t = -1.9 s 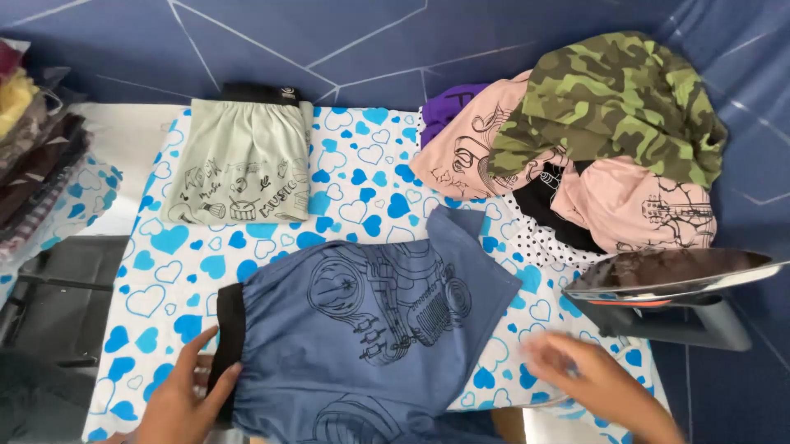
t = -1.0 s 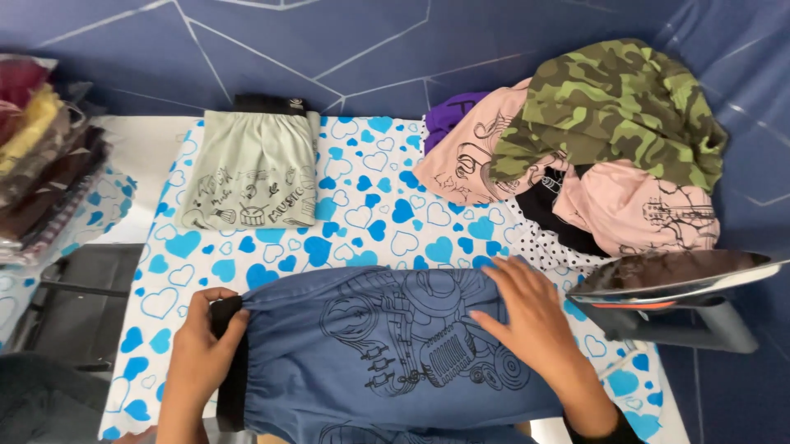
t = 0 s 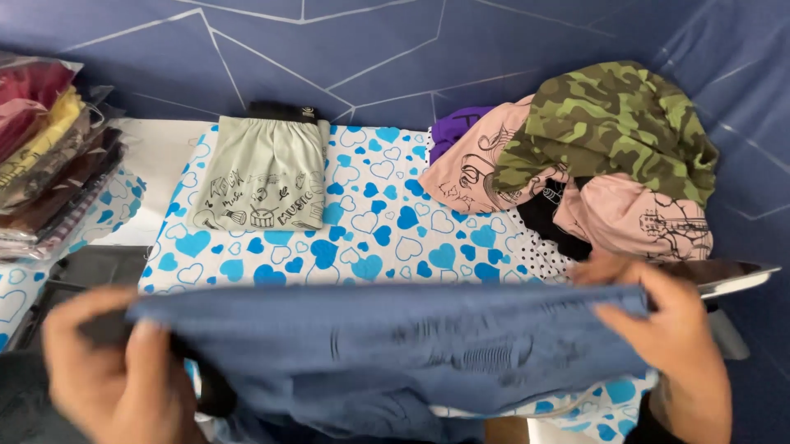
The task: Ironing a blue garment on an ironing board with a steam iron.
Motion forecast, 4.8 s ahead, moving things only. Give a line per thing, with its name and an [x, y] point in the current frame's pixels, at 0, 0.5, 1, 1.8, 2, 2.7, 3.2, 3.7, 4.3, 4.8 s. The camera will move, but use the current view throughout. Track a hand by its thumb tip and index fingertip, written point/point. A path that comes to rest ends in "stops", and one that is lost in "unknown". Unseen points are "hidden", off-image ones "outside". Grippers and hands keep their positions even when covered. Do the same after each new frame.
blue printed shorts with black waistband: [383, 352] [383, 304] [388, 314] [385, 303] [388, 310] [380, 312] [372, 320] [377, 315] stops
steam iron: [713, 294] [713, 294] [713, 294] [713, 294] [713, 294] [658, 289] [444, 303] [477, 251] [502, 270] [499, 266]
left hand: [159, 310]/[133, 301] [289, 261]/[248, 224] [261, 321]/[240, 279] [266, 242]/[261, 229] [269, 247]/[257, 231] [262, 275]/[270, 263] [255, 271]/[266, 259] [256, 271]/[266, 257] [268, 239]/[260, 226] [260, 235]/[253, 225]
right hand: [586, 303]/[584, 285] [504, 286]/[517, 256] [559, 336]/[550, 312] [524, 195]/[529, 188] [525, 224]/[545, 198] [712, 323]/[672, 333] [431, 308]/[464, 285] [458, 230]/[499, 235] [489, 254]/[531, 258] [494, 246]/[536, 257]

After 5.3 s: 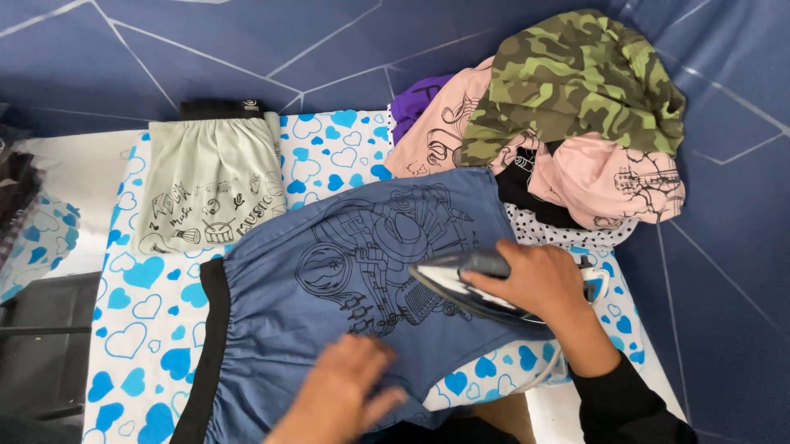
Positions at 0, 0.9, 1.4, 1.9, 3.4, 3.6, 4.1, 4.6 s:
steam iron: [494, 286] [493, 280] [494, 269] [488, 239] [458, 350] [438, 356] [368, 340] [341, 307]
left hand: [394, 387]/[383, 349] [404, 151]/[397, 150] [383, 158]/[384, 97] [413, 398]/[415, 348] [216, 336]/[176, 311] [218, 335]/[180, 309] [217, 317]/[173, 289] [204, 276]/[215, 258]
right hand: [468, 278]/[512, 264] [464, 300]/[496, 279] [458, 276]/[503, 262] [471, 201]/[512, 191] [427, 363]/[451, 325] [404, 366]/[429, 325] [320, 351]/[354, 312] [293, 306]/[331, 270]

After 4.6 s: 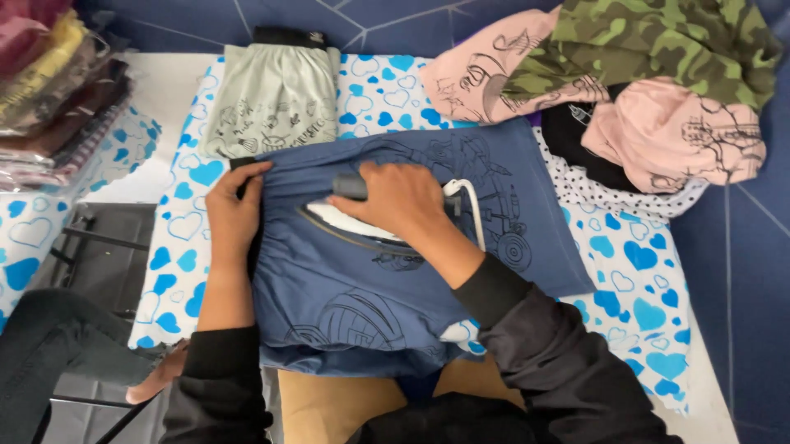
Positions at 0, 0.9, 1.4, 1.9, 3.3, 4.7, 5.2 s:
steam iron: [377, 216] [371, 192] [399, 179] [378, 184] [539, 239] [518, 204] [479, 173]
left hand: [257, 178]/[268, 162] [266, 172]/[253, 167] [266, 169]/[258, 171] [258, 170]/[246, 170] [267, 227]/[271, 221] stops
right hand: [333, 203]/[372, 183] [331, 180]/[368, 157] [353, 156]/[393, 148] [338, 168]/[377, 156] [515, 227]/[554, 217] [486, 170]/[529, 176] [452, 138]/[493, 149]

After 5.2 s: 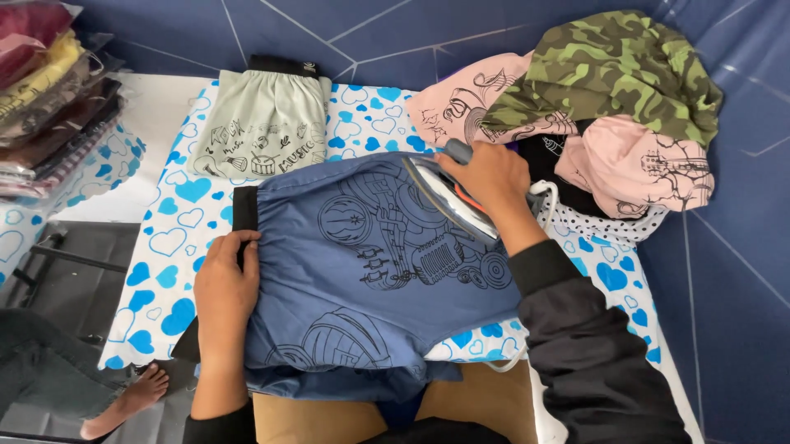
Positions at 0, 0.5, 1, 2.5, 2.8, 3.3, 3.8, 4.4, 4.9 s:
steam iron: [459, 195] [446, 194] [443, 195] [422, 204] [369, 215] [349, 208] [403, 210] [391, 246] [354, 210]
right hand: [433, 162]/[472, 173] [419, 162]/[457, 168] [416, 166]/[453, 169] [387, 186]/[424, 185] [330, 199]/[368, 191] [304, 196]/[343, 183] [368, 190]/[405, 183] [357, 247]/[391, 227] [307, 195]/[353, 181]

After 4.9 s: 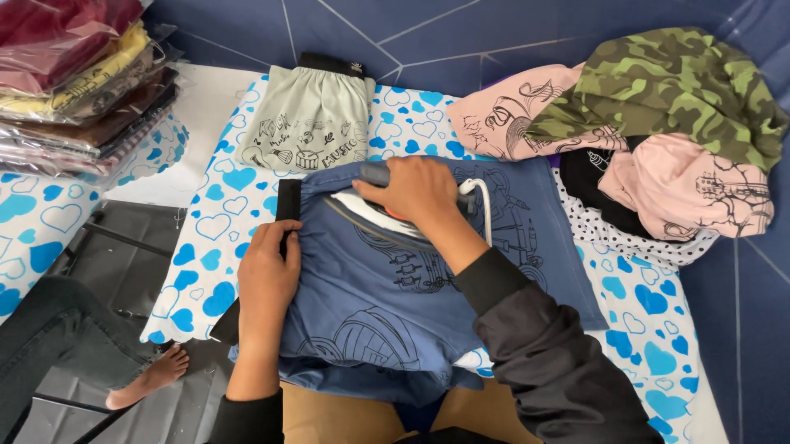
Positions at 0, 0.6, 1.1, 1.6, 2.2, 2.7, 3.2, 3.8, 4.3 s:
blue printed shorts with black waistband: [410, 274] [411, 273] [408, 270] [398, 276] [409, 293] [407, 280] [411, 280] stops
steam iron: [395, 210] [466, 234] [512, 284] [432, 277] [387, 256] [403, 243] [416, 244] [400, 227] [395, 214]
left hand: [292, 237]/[300, 229] [296, 236]/[299, 230] [292, 231]/[287, 218] [293, 230]/[289, 219] [295, 234]/[293, 224] [296, 236]/[282, 210] [299, 210]/[313, 198] stops
right hand: [352, 191]/[395, 182] [436, 216]/[469, 208] [491, 290]/[515, 264] [398, 278]/[428, 259] [347, 248]/[381, 227] [366, 231]/[399, 217] [380, 239]/[411, 222] [359, 221]/[392, 201] [360, 201]/[396, 183]

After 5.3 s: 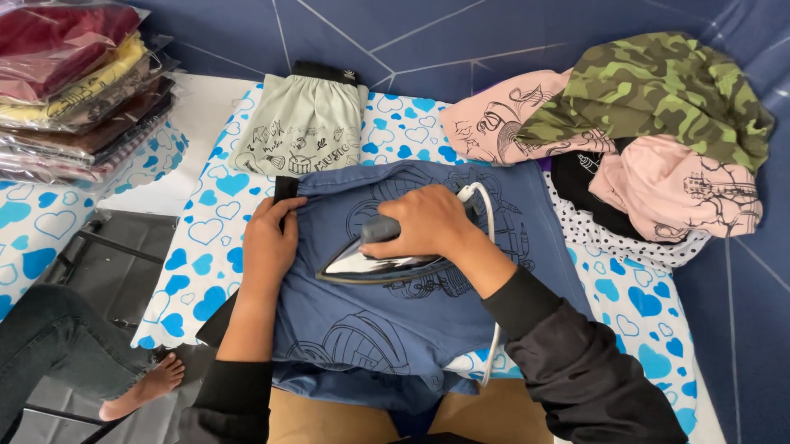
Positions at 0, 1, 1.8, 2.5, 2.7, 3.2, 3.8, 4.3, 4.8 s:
steam iron: [395, 249] [395, 208] [389, 239] [380, 204] [377, 205] [384, 201] [391, 239] [382, 202] [393, 216]
right hand: [366, 256]/[392, 227] [359, 201]/[394, 191] [355, 234]/[388, 217] [343, 192]/[380, 178] [346, 200]/[379, 183] [348, 193]/[383, 182] [360, 236]/[390, 219] [345, 192]/[381, 181] [362, 213]/[393, 198]

